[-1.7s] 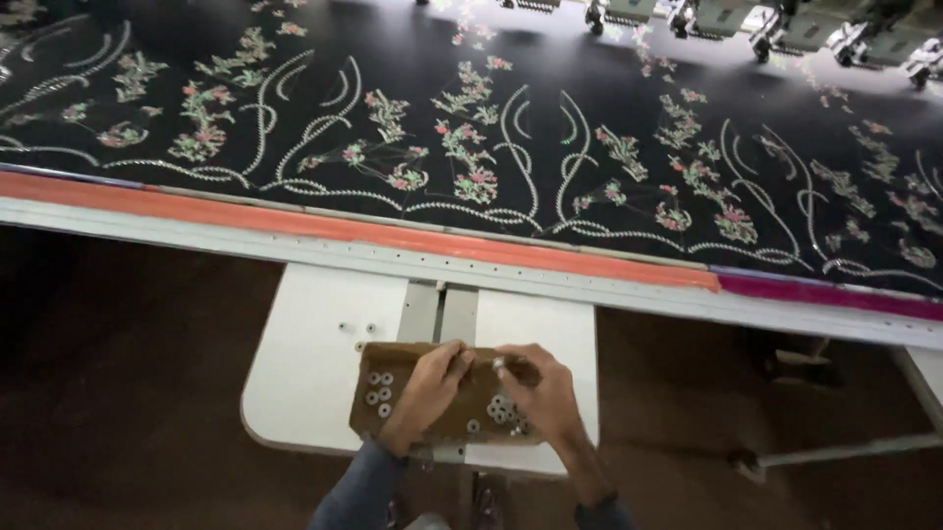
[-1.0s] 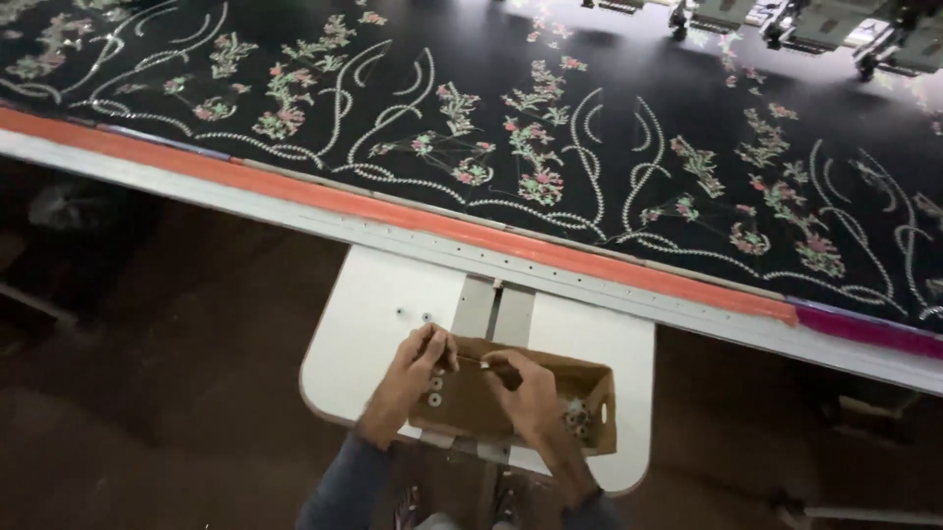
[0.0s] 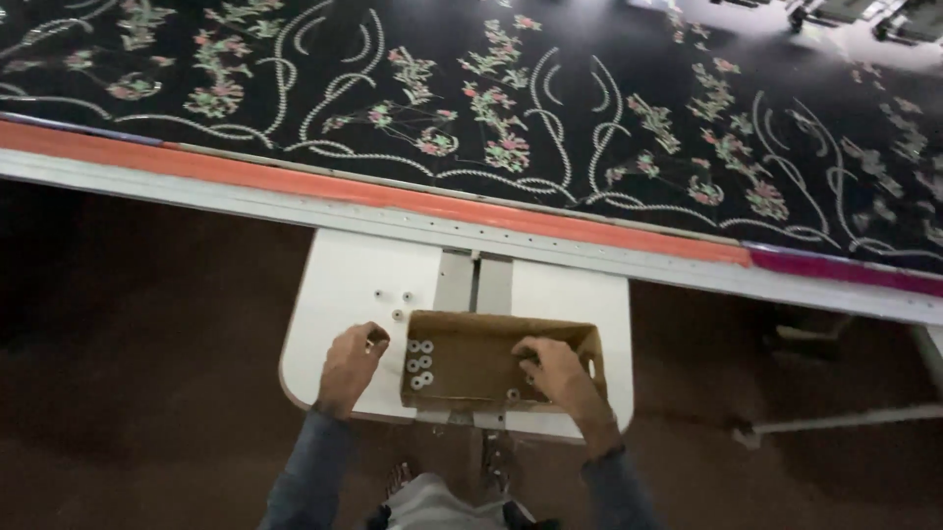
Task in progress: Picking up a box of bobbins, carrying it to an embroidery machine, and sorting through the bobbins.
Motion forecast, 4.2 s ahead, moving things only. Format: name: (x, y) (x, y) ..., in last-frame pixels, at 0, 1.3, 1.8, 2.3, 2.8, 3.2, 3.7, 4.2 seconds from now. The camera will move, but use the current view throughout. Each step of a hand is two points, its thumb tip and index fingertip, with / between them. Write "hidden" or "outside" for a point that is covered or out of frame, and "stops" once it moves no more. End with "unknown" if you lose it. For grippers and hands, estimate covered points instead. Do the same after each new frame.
small white-thread bobbin: hidden (558, 356) (557, 318) (576, 335) (637, 316) (617, 320) (620, 320) (603, 320)
left hand: (385, 340)/(386, 336) (557, 359)/(558, 351) (553, 314)/(560, 323) (575, 331)/(568, 338) (589, 341)/(594, 343) (596, 347)/(609, 352) (584, 355)/(588, 368) (606, 347)/(600, 323)
right hand: (521, 363)/(516, 351) (567, 363)/(560, 348) (564, 360)/(548, 357) (591, 338)/(575, 318) (642, 322)/(629, 323) (619, 315)/(618, 326) (625, 316)/(620, 325) (607, 322)/(595, 321)

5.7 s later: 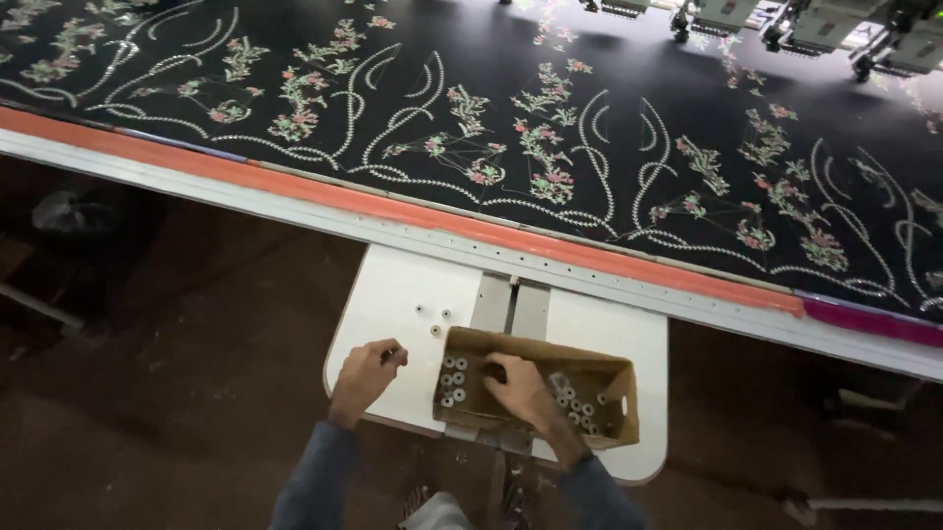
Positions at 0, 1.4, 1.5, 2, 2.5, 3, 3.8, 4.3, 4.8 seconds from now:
small white-thread bobbin: hidden hidden (557, 373) (595, 363) (645, 350) (672, 352) (665, 361) (639, 352) (606, 341)
left hand: (402, 351)/(407, 357) (537, 385)/(547, 364) (540, 385)/(554, 362) (586, 371)/(592, 352) (626, 389)/(637, 365) (627, 389)/(640, 397) (613, 395)/(625, 409) (632, 358)/(641, 342) (607, 341)/(612, 347)
right hand: (486, 375)/(482, 360) (558, 368)/(557, 369) (569, 378)/(562, 363) (597, 378)/(601, 358) (653, 353)/(648, 357) (681, 349)/(678, 377) (674, 359)/(670, 367) (651, 352)/(642, 372) (625, 354)/(608, 369)

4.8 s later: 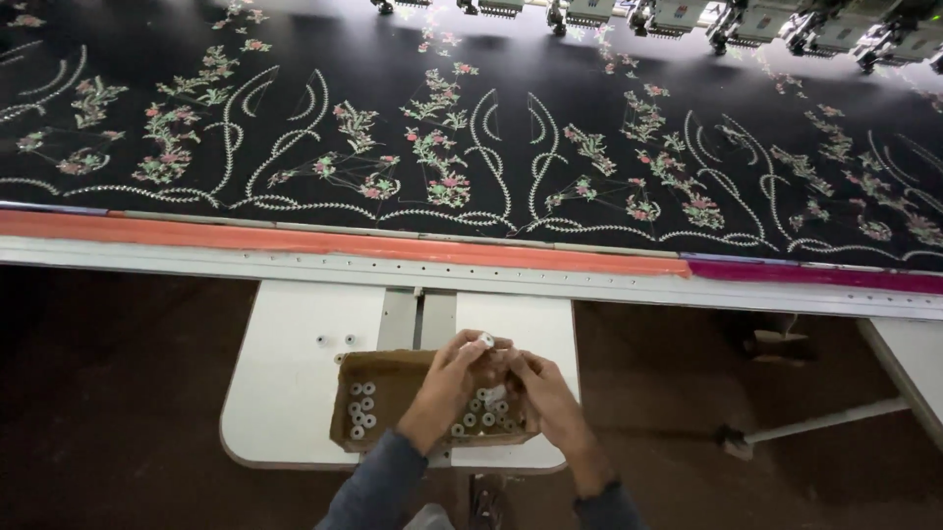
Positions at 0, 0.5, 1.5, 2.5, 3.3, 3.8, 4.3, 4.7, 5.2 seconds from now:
small white-thread bobbin: (485, 342) (469, 366) (376, 389) hidden hidden hidden hidden hidden hidden
small white-thread bobbin: hidden hidden hidden hidden (469, 380) (482, 366) (431, 377) (370, 394) hidden
left hand: (485, 341)/(492, 347) (471, 369)/(469, 361) (313, 398)/(316, 393) (313, 367)/(319, 361) (471, 389)/(471, 368) (475, 369)/(481, 362) (425, 378)/(430, 368) (357, 386)/(358, 373) (409, 371)/(412, 365)
right hand: (507, 350)/(497, 367) (474, 370)/(464, 357) (378, 393)/(378, 392) (469, 399)/(463, 388) (479, 384)/(475, 377) (478, 380)/(479, 358) (435, 383)/(437, 371) (374, 397)/(374, 388) (488, 390)/(477, 383)

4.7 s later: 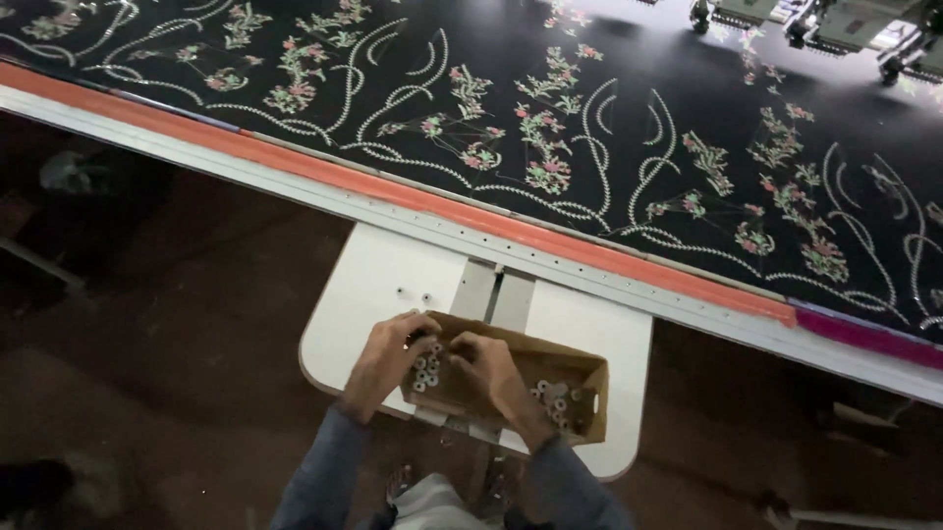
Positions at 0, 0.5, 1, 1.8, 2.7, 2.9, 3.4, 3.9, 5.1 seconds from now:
small white-thread bobbin: hidden hidden hidden (543, 336) (555, 342) (561, 350) (562, 355) (542, 362) (525, 359)
left hand: (439, 340)/(443, 328) (488, 340)/(492, 334) (517, 360)/(521, 352) (537, 338)/(544, 334) (550, 342)/(552, 348) (554, 347)/(558, 353) (557, 359)/(562, 351) (538, 362)/(544, 340) (506, 355)/(516, 346)
right hand: (450, 354)/(450, 346) (553, 379)/(543, 369) (539, 391)/(537, 377) (552, 368)/(544, 358) (557, 390)/(538, 382) (556, 394)/(552, 405) (565, 368)/(565, 347) (541, 372)/(545, 364) (522, 371)/(528, 350)

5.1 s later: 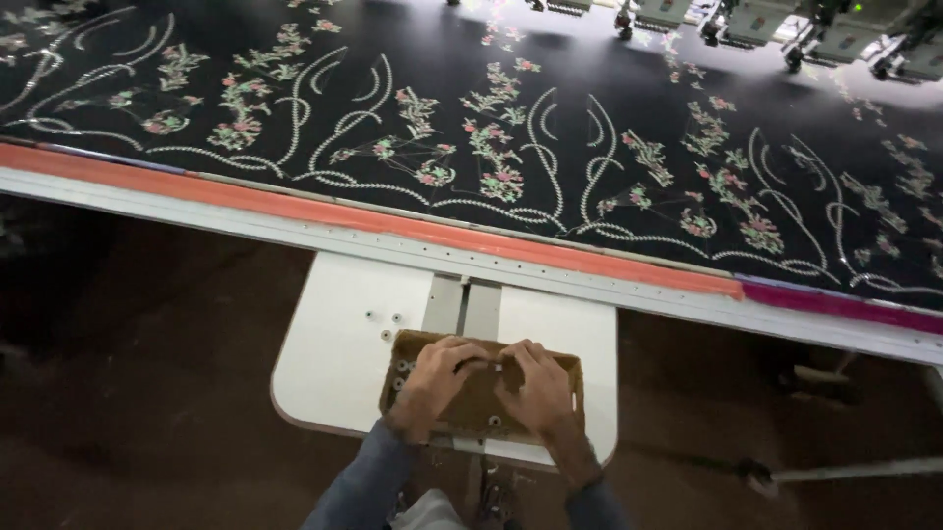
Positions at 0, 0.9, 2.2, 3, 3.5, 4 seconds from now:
small white-thread bobbin: hidden hidden hidden (520, 370) (507, 349) (517, 348)
left hand: (479, 366)/(488, 356) (363, 369)/(366, 364) (501, 376)/(505, 372) (519, 375)/(525, 362) (508, 357)/(511, 347) (520, 357)/(520, 353)
right hand: (497, 379)/(500, 358) (438, 388)/(434, 373) (529, 413)/(533, 407) (533, 384)/(524, 357) (532, 379)/(519, 385) (537, 388)/(520, 371)

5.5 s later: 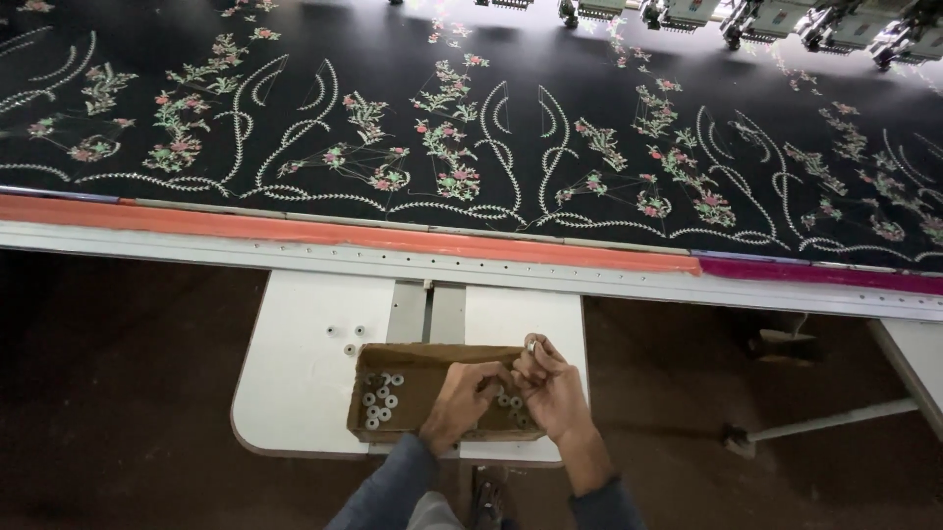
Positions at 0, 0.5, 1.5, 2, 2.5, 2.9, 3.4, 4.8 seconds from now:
small white-thread bobbin: (530, 346) (539, 340) (488, 355) (439, 374) hidden hidden hidden hidden
left hand: (499, 384)/(508, 392) (506, 399)/(512, 377) (463, 369)/(464, 381) (332, 365)/(339, 368) (327, 385)/(332, 389) (332, 375)/(330, 375) (360, 343)/(369, 327) (497, 362)/(498, 357)
right hand: (533, 344)/(532, 351) (538, 338)/(531, 339) (487, 362)/(489, 360) (438, 371)/(439, 373) (409, 387)/(419, 372) (473, 395)/(458, 380) (474, 400)/(471, 397) (540, 384)/(511, 360)

